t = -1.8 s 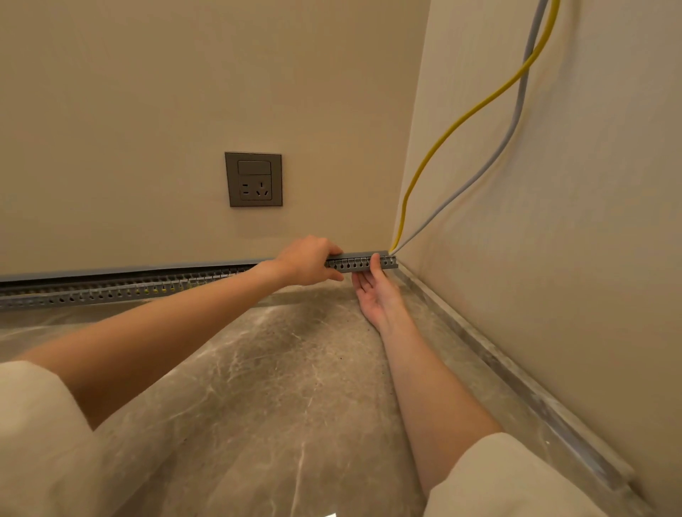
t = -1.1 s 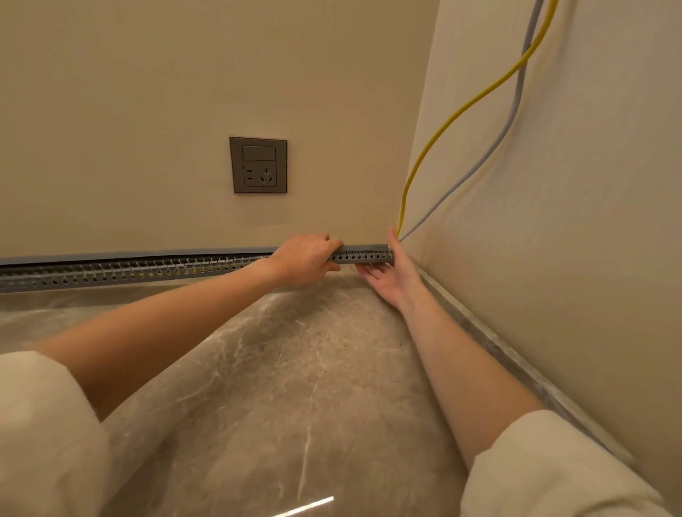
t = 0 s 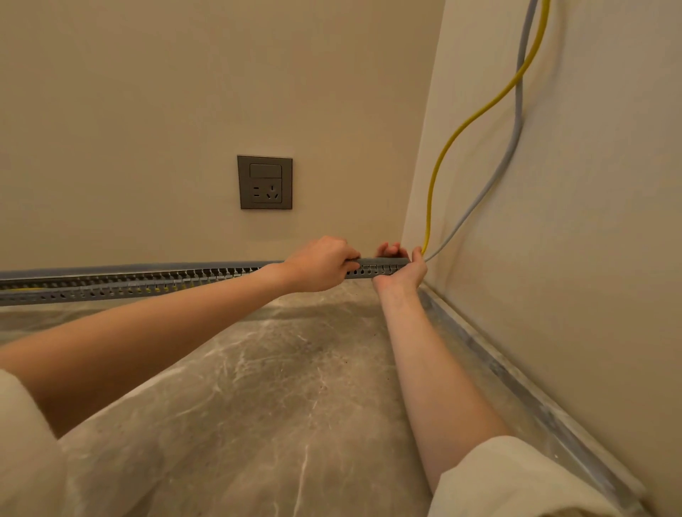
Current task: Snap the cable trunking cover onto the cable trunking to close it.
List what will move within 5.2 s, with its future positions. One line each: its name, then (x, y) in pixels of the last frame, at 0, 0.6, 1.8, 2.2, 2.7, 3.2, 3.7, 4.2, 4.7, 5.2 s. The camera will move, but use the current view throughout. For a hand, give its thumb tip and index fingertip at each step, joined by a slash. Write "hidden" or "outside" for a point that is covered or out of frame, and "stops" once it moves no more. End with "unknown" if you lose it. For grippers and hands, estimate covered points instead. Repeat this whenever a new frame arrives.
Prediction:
gray slotted cable trunking: (170, 287) (174, 287) (181, 295) (134, 296) (105, 306) (119, 308) (95, 313) (117, 315) (116, 309) (121, 309)
long gray trunking cover: (170, 267) (174, 269) (180, 278) (133, 279) (103, 286) (117, 289) (93, 291) (112, 293) stops
left hand: (352, 261)/(347, 268) (356, 266)/(355, 259) (352, 285)/(348, 273) (298, 287)/(288, 278) (265, 293)/(252, 285) (284, 302)/(262, 294) (161, 314)/(145, 282) outside outside outside
right hand: (414, 246)/(401, 252) (414, 245)/(406, 262) (407, 255)/(405, 276) (389, 257)/(390, 271) (345, 263)/(370, 265) (311, 302)/(312, 282) (270, 308)/(284, 277) (3, 300)/(41, 295) outside outside

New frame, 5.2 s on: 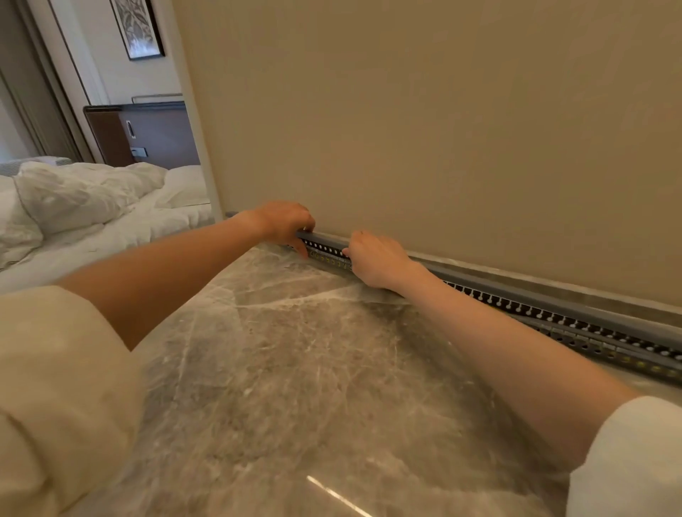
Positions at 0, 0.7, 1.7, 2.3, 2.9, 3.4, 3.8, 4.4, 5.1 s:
gray slotted cable trunking: (490, 309) (502, 314) (477, 313) (367, 287) (385, 287) (386, 303) (403, 303) (412, 309) (421, 313)
long gray trunking cover: (490, 290) (491, 294) (458, 291) (442, 283) (408, 277) (431, 298) (403, 294) (396, 291) (394, 290)
left hand: (309, 256)/(304, 234) (308, 253)/(299, 241) (255, 239)/(261, 233) (248, 235)/(248, 226) (237, 238)/(250, 235) (230, 221)/(214, 239) (221, 227)/(214, 242) (224, 230)/(217, 238) (218, 231)/(218, 242)
right hand: (348, 248)/(356, 245) (319, 261)/(336, 246) (273, 256)/(294, 251) (275, 244)/(290, 254) (269, 235)/(268, 252) (247, 251)/(246, 264) (242, 251)/(242, 266) (242, 245)/(243, 264) (239, 251)/(239, 264)

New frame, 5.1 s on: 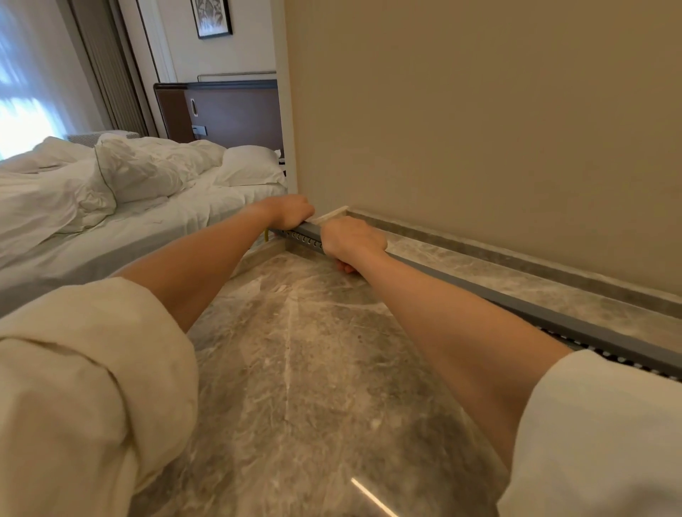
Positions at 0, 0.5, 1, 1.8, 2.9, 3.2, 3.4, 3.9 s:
gray slotted cable trunking: (549, 337) (508, 315) (490, 310) (499, 310) (496, 307) (498, 306) (496, 305) (532, 320)
long gray trunking cover: (511, 304) (524, 303) (520, 303) (494, 295) (495, 294) (497, 294) (495, 293) (531, 308)
left hand: (301, 214)/(299, 226) (308, 207)/(290, 229) (303, 205)/(287, 226) (287, 228)/(301, 217) (296, 208)/(298, 222) (294, 208)/(297, 222) (295, 210)/(293, 224) (300, 201)/(287, 210)
right hand: (333, 239)/(329, 254) (334, 231)/(331, 250) (318, 230)/(321, 250) (313, 227)/(310, 246) (315, 227)/(312, 240) (315, 225)/(314, 238) (314, 224)/(315, 234) (335, 231)/(336, 241)

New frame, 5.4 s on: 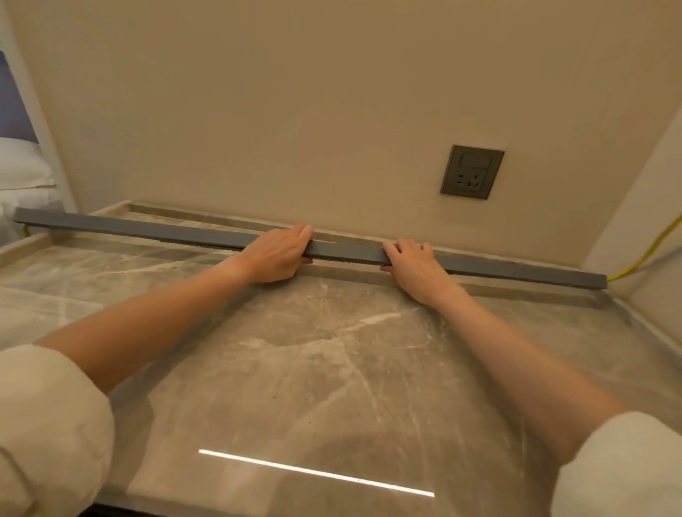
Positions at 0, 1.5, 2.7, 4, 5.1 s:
gray slotted cable trunking: (330, 257) (332, 238) (334, 229) (344, 238) (334, 224)
long gray trunking cover: (330, 249) (331, 244) (334, 236) (344, 245) (334, 229)
left hand: (310, 256)/(301, 244) (415, 264)/(411, 248) (420, 255)/(413, 241) (306, 240)/(311, 229) (315, 240)/(311, 220)
right hand: (383, 264)/(386, 250) (436, 263)/(444, 249) (603, 264)/(596, 262) (489, 268)/(496, 264) (498, 264)/(494, 246)

